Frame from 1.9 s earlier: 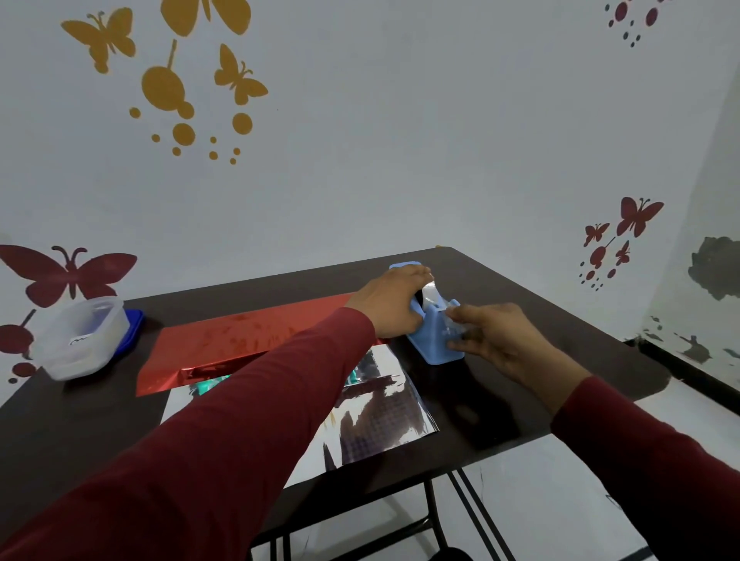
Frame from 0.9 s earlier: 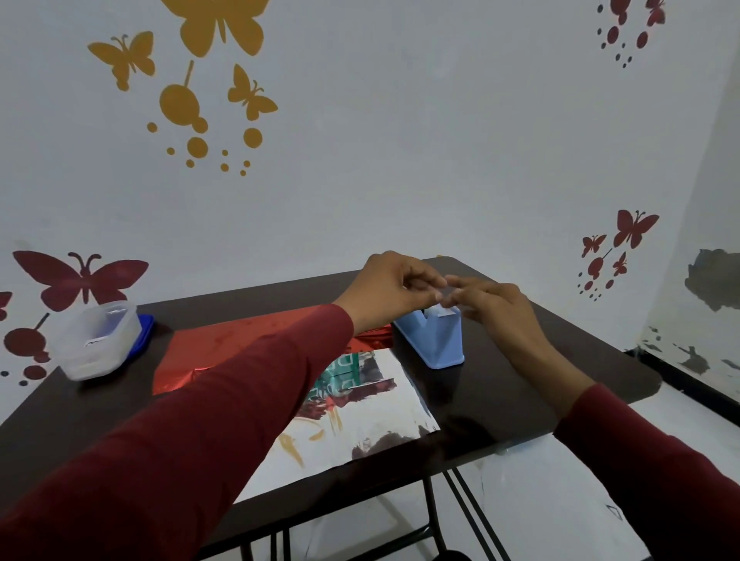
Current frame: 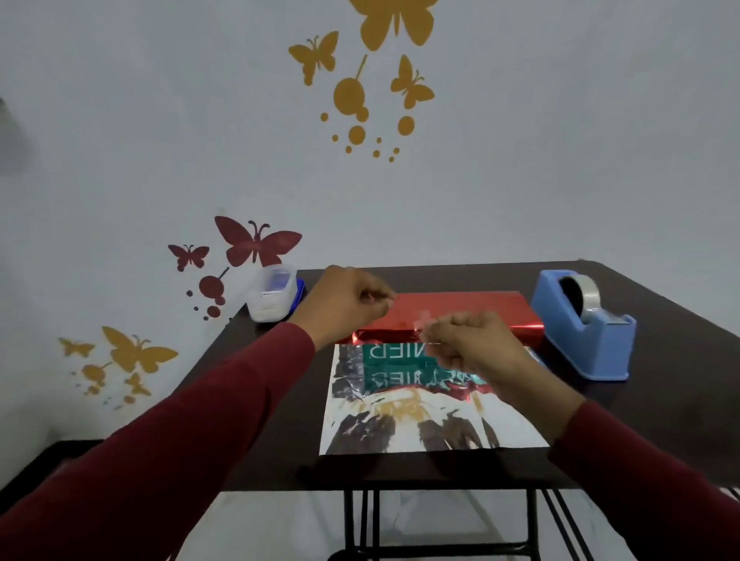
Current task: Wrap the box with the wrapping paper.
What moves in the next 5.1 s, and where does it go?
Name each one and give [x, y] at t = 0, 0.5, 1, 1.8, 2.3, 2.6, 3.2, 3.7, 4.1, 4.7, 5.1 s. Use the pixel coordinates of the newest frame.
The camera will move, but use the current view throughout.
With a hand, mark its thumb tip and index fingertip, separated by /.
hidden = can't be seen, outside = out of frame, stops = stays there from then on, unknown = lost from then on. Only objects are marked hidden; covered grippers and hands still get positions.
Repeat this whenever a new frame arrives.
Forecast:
red foil wrapping paper: [410, 333] [436, 329] [433, 325] [431, 323] [430, 321] [433, 317] [435, 321] [465, 311] stops
piece of clear tape: [423, 323] [392, 345] [388, 339] hidden hidden hidden hidden hidden hidden hidden hidden
left hand: [389, 300]/[394, 293] [373, 333]/[380, 322] [372, 331]/[377, 323] [370, 331]/[376, 324] [369, 331]/[375, 322] [370, 333]/[376, 324] [370, 333]/[376, 324] [449, 337]/[456, 324] [563, 334]/[573, 303] [594, 351]/[591, 268] [575, 356]/[590, 269]
right hand: [429, 329]/[428, 341] [394, 348]/[396, 363] [391, 337]/[391, 361] [391, 345]/[413, 366] [396, 341]/[415, 366] [388, 337]/[415, 361] [399, 346]/[420, 367] [479, 328]/[509, 362] [624, 305]/[630, 323] [596, 312]/[598, 321] [612, 311]/[607, 320]

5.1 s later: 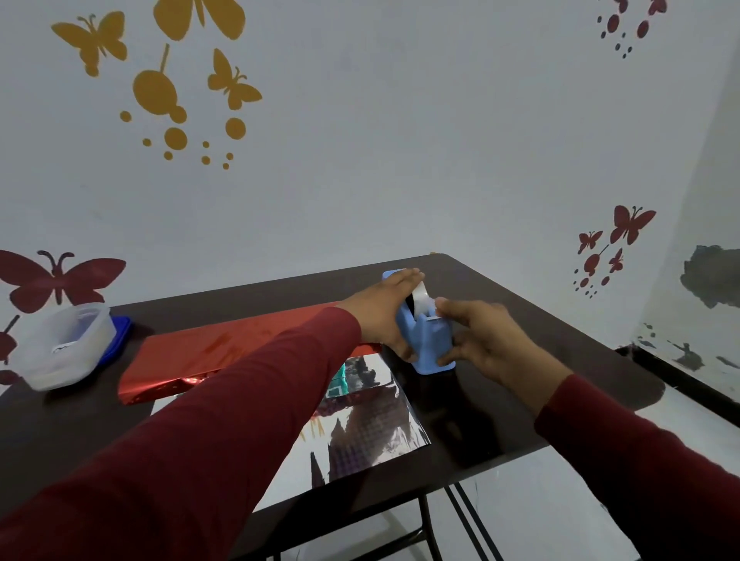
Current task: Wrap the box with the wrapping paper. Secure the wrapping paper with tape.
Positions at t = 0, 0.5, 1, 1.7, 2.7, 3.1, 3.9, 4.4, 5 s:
red foil wrapping paper: [254, 340] [254, 340] [254, 340] [231, 399] [255, 355] [261, 354] [212, 394] [233, 387] [218, 379]
teal Premier box: [340, 372] [340, 372] [340, 372] [340, 372] hidden hidden [143, 486] hidden hidden
piece of clear tape: hidden [439, 336] [420, 317] [258, 353] [293, 244] [228, 248] [286, 269] [246, 278] [236, 266]
left hand: [412, 356]/[418, 268] [404, 357]/[419, 269] [380, 352]/[390, 330] [220, 474]/[225, 470] [185, 331]/[177, 332] [194, 342]/[185, 338] [224, 334]/[245, 324] [252, 334]/[271, 313] [227, 349]/[233, 346]
right hand: [434, 308]/[432, 317] [438, 346]/[442, 359] [426, 349]/[422, 319] [288, 488]/[261, 348] [329, 307]/[290, 242] [263, 312]/[235, 246] [257, 354]/[291, 263] [282, 400]/[242, 281] [246, 370]/[236, 265]

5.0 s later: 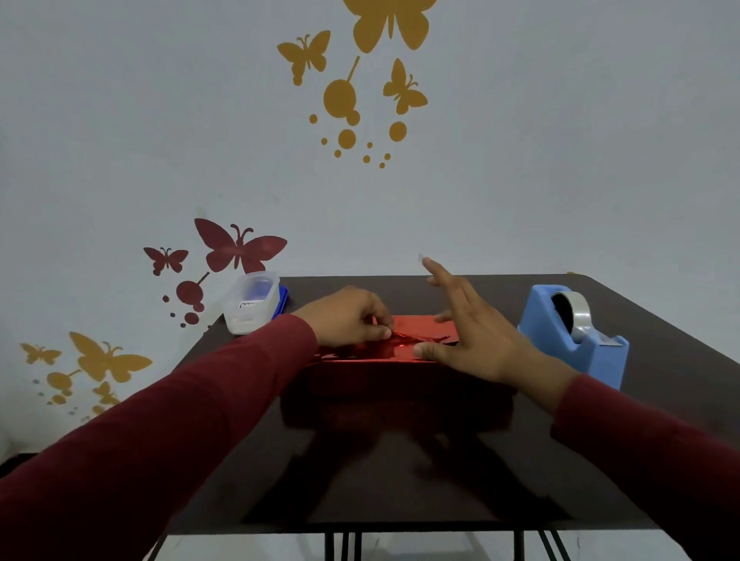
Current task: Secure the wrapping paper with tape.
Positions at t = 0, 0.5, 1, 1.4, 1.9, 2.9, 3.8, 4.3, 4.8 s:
red foil wrapping paper: [397, 356] [403, 356] [403, 358] [403, 360] [403, 358] [418, 360] [412, 361] stops
piece of clear tape: [422, 258] [426, 270] [450, 282] [451, 286] [449, 291] [457, 284] [458, 290] [437, 298] [422, 340]
left hand: [387, 332]/[390, 330] [389, 337]/[400, 330] [361, 334]/[377, 330] [394, 380]/[378, 338] [393, 384]/[374, 346] [420, 373]/[410, 332] [407, 370]/[400, 347] stops
right hand: [413, 354]/[425, 257] [439, 327]/[430, 265] [446, 332]/[441, 278] [447, 334]/[438, 284] [453, 337]/[439, 289] [445, 376]/[452, 284] [462, 313]/[458, 305] [446, 303]/[443, 310] [426, 340]/[433, 348]

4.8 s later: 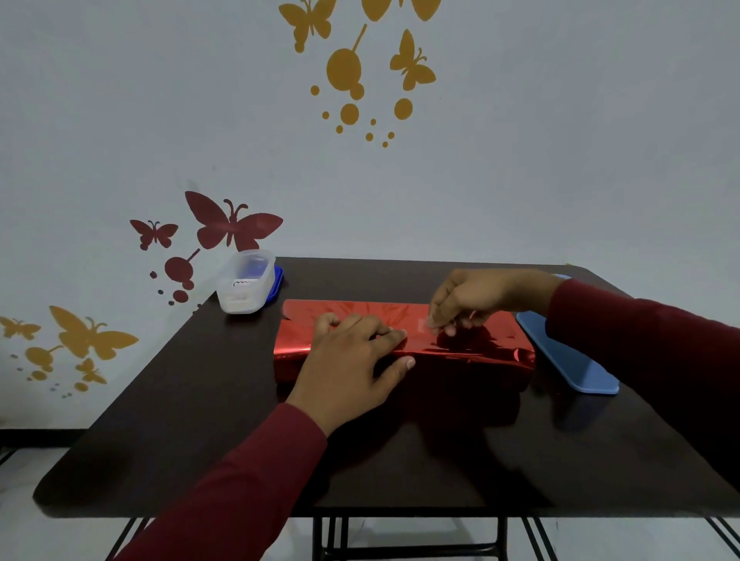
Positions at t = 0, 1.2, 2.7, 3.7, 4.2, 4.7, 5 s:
red foil wrapping paper: [410, 349] [412, 350] [418, 348] [422, 348] [405, 321] stops
left hand: [409, 355]/[402, 331] [410, 354]/[402, 331] [409, 355]/[403, 331] [410, 357]/[402, 328] [576, 359]/[572, 293] [568, 370]/[584, 281] [565, 367]/[600, 295]
right hand: [430, 325]/[437, 333] [433, 333]/[446, 335] [444, 324]/[458, 299] [493, 323]/[495, 320] [603, 312]/[617, 328] [596, 311]/[586, 320] [619, 307]/[612, 307]

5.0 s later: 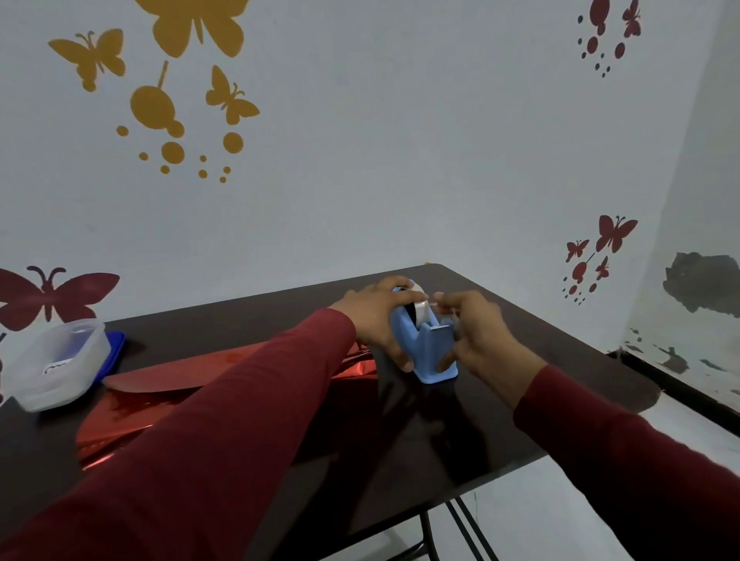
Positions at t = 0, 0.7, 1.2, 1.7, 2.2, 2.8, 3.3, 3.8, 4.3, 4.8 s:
red foil wrapping paper: [208, 376] [208, 376] [208, 376] [208, 376] [208, 376] [251, 392] [244, 394] [230, 402] [225, 404] [224, 405]
piece of clear tape: hidden [446, 334] [472, 347] [443, 338] [262, 286] [238, 321] [214, 365] [159, 391] [135, 409] [134, 414]
left hand: [407, 368]/[427, 294] [409, 366]/[428, 303] [424, 331]/[444, 291] [419, 324]/[428, 310] [279, 280]/[284, 262] [278, 403]/[274, 361] [197, 423]/[201, 382] [182, 427]/[173, 386] [181, 428]/[167, 378] [180, 428]/[166, 381]
right hand: [437, 303]/[433, 304] [439, 338]/[442, 356] [458, 349]/[465, 375] [443, 341]/[436, 350] [311, 286]/[310, 248] [283, 320]/[290, 299] [264, 355]/[264, 332] [221, 377]/[224, 355] [211, 385]/[210, 367] [209, 396]/[212, 380]

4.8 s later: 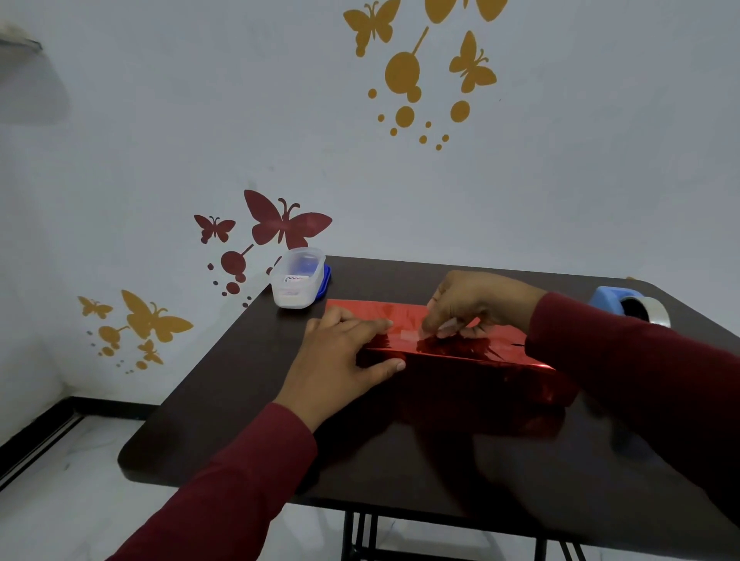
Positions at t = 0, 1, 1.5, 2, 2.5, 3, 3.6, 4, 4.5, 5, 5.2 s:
red foil wrapping paper: [443, 354] [444, 353] [442, 353] [432, 350] [430, 336] stops
piece of clear tape: [410, 335] [427, 341] [427, 341] [427, 341] hidden hidden hidden hidden hidden hidden hidden
piece of clear tape: hidden hidden hidden hidden hidden hidden hidden [691, 360] [731, 367] [714, 301] [622, 275]
left hand: [404, 359]/[394, 316] [418, 373]/[406, 325] [421, 375]/[408, 320] [389, 376]/[380, 320] [597, 380]/[592, 327] [668, 388]/[672, 303] [644, 390]/[663, 298] [642, 390]/[669, 313] [693, 358]/[717, 319] [695, 298]/[700, 282] [619, 270]/[613, 258]
right hand: [422, 342]/[425, 328] [467, 339]/[488, 310] [462, 338]/[473, 322] [456, 338]/[451, 343] [675, 330]/[660, 338] [671, 342]/[665, 352] [681, 328]/[673, 328] [693, 364]/[681, 370] outside/[718, 371] outside/[720, 305] [646, 281]/[642, 255]

